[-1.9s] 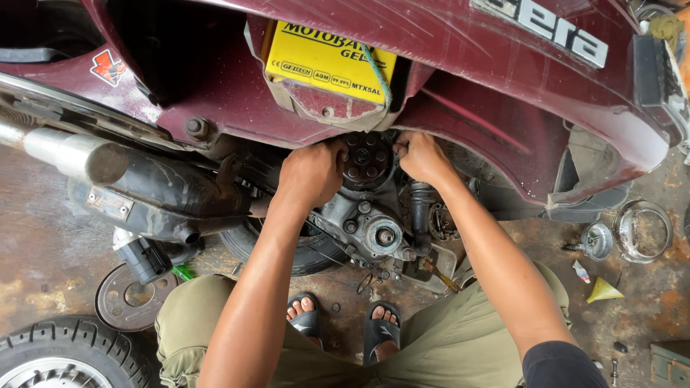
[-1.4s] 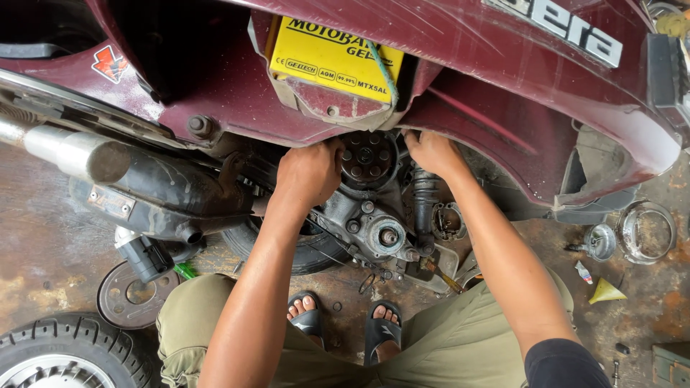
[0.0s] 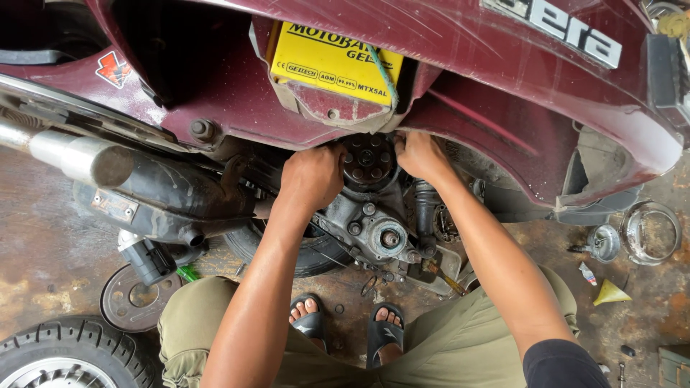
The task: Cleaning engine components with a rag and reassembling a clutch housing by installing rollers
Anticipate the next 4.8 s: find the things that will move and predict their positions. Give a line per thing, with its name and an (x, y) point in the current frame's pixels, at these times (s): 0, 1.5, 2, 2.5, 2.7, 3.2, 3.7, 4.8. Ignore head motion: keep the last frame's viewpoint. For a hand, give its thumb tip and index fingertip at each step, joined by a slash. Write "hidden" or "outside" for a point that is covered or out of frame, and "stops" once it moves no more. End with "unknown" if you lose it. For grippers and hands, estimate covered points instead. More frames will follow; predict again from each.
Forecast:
small silver bolt: hidden hidden hidden (367, 172) (343, 216) hidden hidden hidden
left hand: (339, 161)/(331, 164) (333, 161)/(327, 168) (314, 163)/(310, 169) (307, 171)/(302, 178) (300, 177)/(295, 187) (280, 187)/(279, 187) (307, 191)/(305, 193) (330, 173)/(326, 170)
right hand: (399, 149)/(400, 142) (402, 138)/(406, 122) (401, 136)/(404, 126) (378, 177)/(374, 169) (349, 218)/(342, 214) (323, 227)/(306, 232) (383, 179)/(368, 175) (377, 191)/(381, 194)

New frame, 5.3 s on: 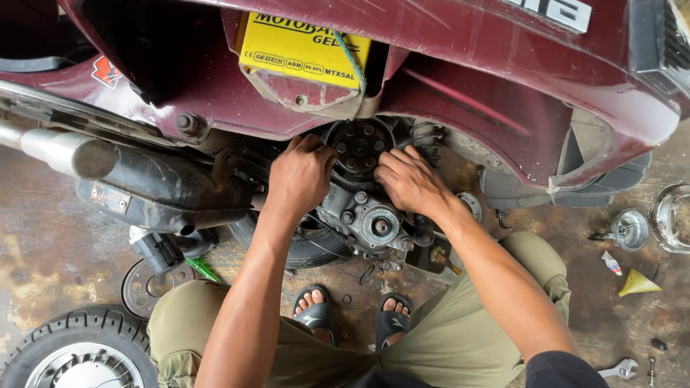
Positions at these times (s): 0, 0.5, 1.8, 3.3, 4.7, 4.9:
left hand: (335, 159)/(331, 159) (335, 158)/(331, 159) (332, 160)/(329, 160) (333, 158)/(330, 157) (302, 166)/(304, 165) (305, 164)/(306, 163)
right hand: (377, 175)/(385, 177) (396, 173)/(396, 173) (390, 173)/(395, 173) (392, 179)/(396, 176) (382, 178)/(376, 174) (398, 176)/(394, 171)

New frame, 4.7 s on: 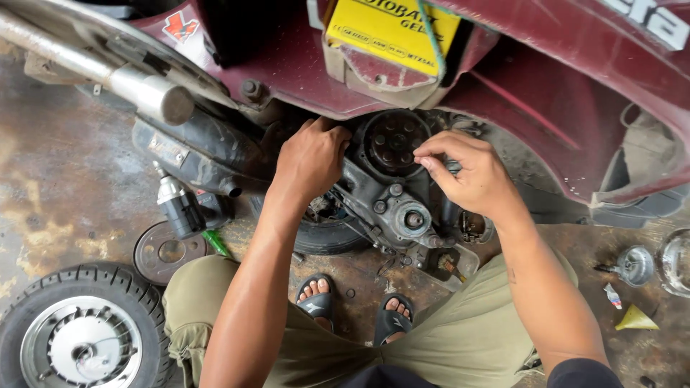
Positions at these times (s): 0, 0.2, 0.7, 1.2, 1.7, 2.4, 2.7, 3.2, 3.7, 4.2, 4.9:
left hand: (339, 144)/(340, 145) (342, 143)/(342, 143) (349, 144)/(346, 144) (351, 143)/(348, 142) (352, 144)/(349, 141) (354, 143)/(349, 140) (353, 142)/(350, 138) (350, 139)/(346, 140) (342, 146)/(336, 153) stops
right hand: (421, 164)/(416, 159) (429, 169)/(426, 163) (418, 171)/(420, 172) (415, 175)/(418, 173) (408, 171)/(414, 171) (415, 175)/(413, 171) (412, 172)/(414, 173) (411, 172)/(415, 172) (421, 161)/(419, 163) (414, 157)/(407, 149) (406, 162)/(401, 151)

